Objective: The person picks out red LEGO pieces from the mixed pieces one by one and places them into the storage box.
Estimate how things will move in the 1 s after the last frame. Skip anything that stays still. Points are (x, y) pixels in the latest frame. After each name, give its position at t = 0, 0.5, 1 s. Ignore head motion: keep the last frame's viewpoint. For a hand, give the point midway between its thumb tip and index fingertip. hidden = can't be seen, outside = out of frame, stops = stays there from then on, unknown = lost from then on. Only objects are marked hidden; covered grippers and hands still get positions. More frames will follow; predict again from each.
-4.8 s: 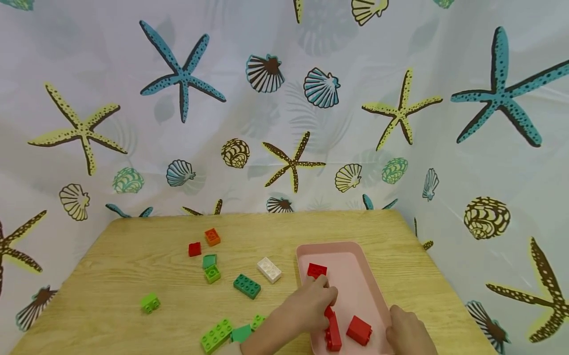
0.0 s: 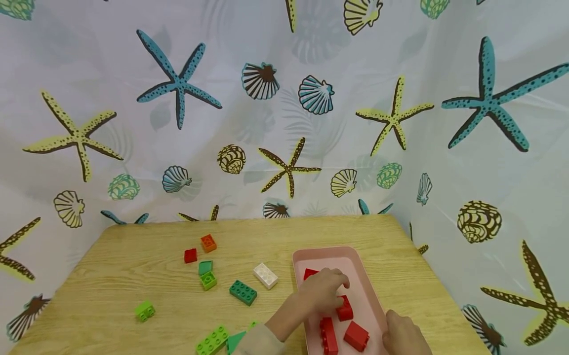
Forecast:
left hand: (343, 288) (330, 275) (315, 271)

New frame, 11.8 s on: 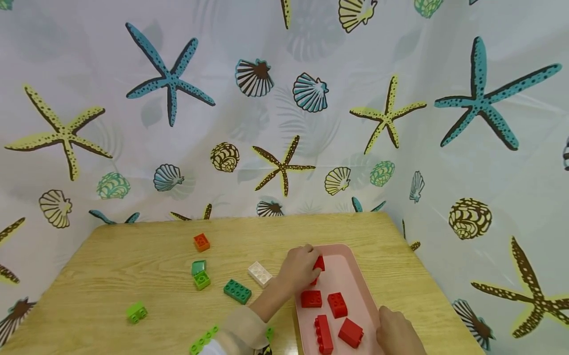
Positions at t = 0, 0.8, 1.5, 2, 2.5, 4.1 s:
small square red LEGO brick: (318, 263) (327, 272) (332, 275) (330, 276) (330, 275) (324, 275)
left hand: (320, 257) (329, 265) (331, 268) (329, 269) (328, 269) (318, 254)

